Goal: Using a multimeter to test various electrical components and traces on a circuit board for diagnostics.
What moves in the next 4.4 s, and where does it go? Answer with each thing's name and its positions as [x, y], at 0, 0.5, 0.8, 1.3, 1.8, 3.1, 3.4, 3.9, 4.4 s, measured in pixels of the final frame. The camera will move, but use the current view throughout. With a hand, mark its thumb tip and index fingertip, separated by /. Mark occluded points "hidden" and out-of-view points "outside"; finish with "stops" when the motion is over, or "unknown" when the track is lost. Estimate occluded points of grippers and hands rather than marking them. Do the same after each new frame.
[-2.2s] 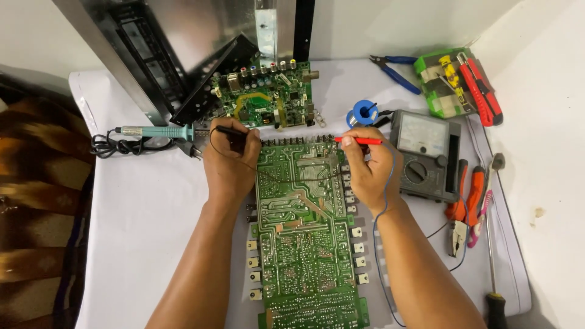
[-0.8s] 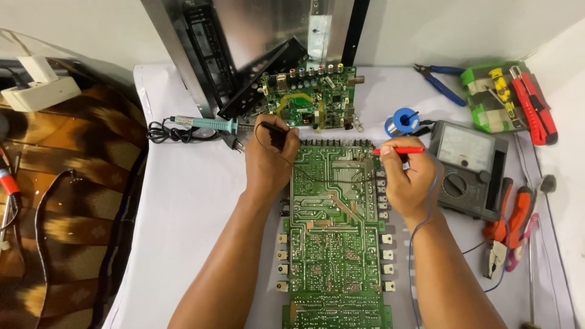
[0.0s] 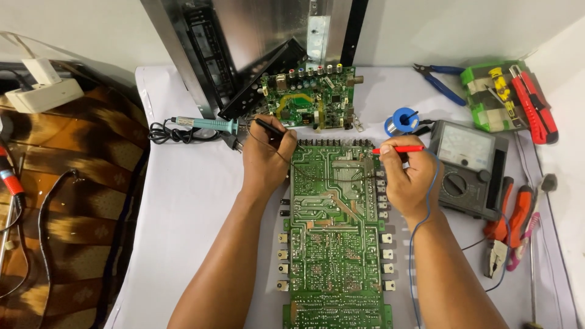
black multimeter probe: [272, 129] [272, 129] [271, 129] [291, 139] [308, 154] [300, 149] stops
left hand: [290, 132]/[280, 131] [290, 133]/[280, 131] [290, 132]/[279, 131] [315, 144]/[302, 140] [330, 161]/[318, 155] [317, 157]/[308, 153] stops

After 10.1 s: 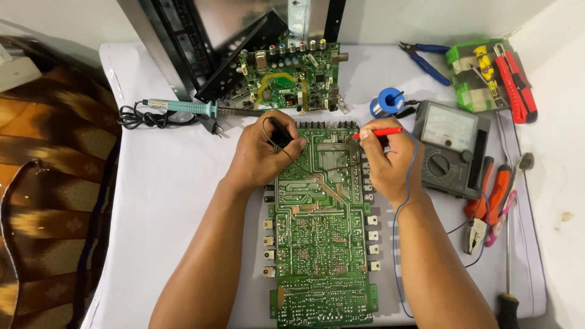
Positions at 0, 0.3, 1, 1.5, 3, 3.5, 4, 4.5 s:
black multimeter probe: [283, 132] [284, 132] [284, 130] [281, 131] [281, 130] [280, 131] [281, 129] [250, 111]
left hand: [302, 141]/[294, 137] [303, 141]/[295, 136] [302, 141]/[294, 135] [302, 143]/[293, 137] [302, 141]/[291, 137] [302, 143]/[292, 137] [303, 141]/[294, 135] [268, 108]/[256, 110]
right hand: [367, 126]/[362, 135] [368, 127]/[362, 136] [361, 128]/[363, 130] [352, 127]/[358, 128] [359, 130]/[360, 129] stops

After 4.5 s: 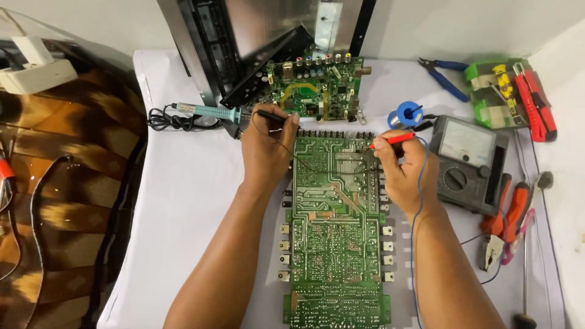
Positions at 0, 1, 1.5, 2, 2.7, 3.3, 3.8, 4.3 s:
black multimeter probe: [274, 118] [280, 119] [274, 120] [278, 117] [313, 142] stops
left hand: [291, 116]/[280, 117] [296, 122]/[285, 119] [294, 123]/[282, 122] [298, 120]/[287, 118] [335, 147]/[331, 138] [330, 144]/[321, 137] [331, 144]/[323, 139] [329, 151]/[320, 145]
right hand: [379, 138]/[378, 143] [380, 140]/[381, 142] [377, 143]/[378, 144] [390, 138]/[387, 142] [394, 137]/[390, 143] stops

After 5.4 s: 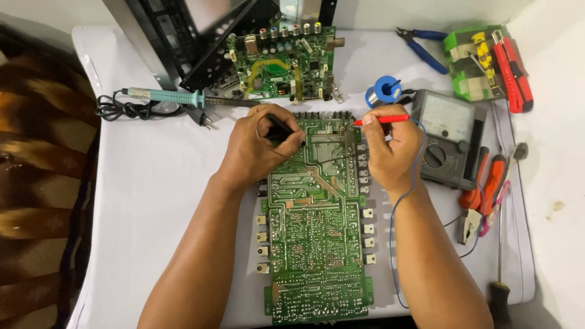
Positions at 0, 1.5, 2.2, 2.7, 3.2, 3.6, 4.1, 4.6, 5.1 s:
right hand: [372, 112]/[368, 120] [365, 117]/[365, 126] [363, 118]/[363, 124] [366, 117]/[361, 127] [364, 119]/[361, 126] [364, 115]/[359, 127] [362, 121]/[361, 128] [363, 115]/[361, 125] [364, 115]/[361, 125]

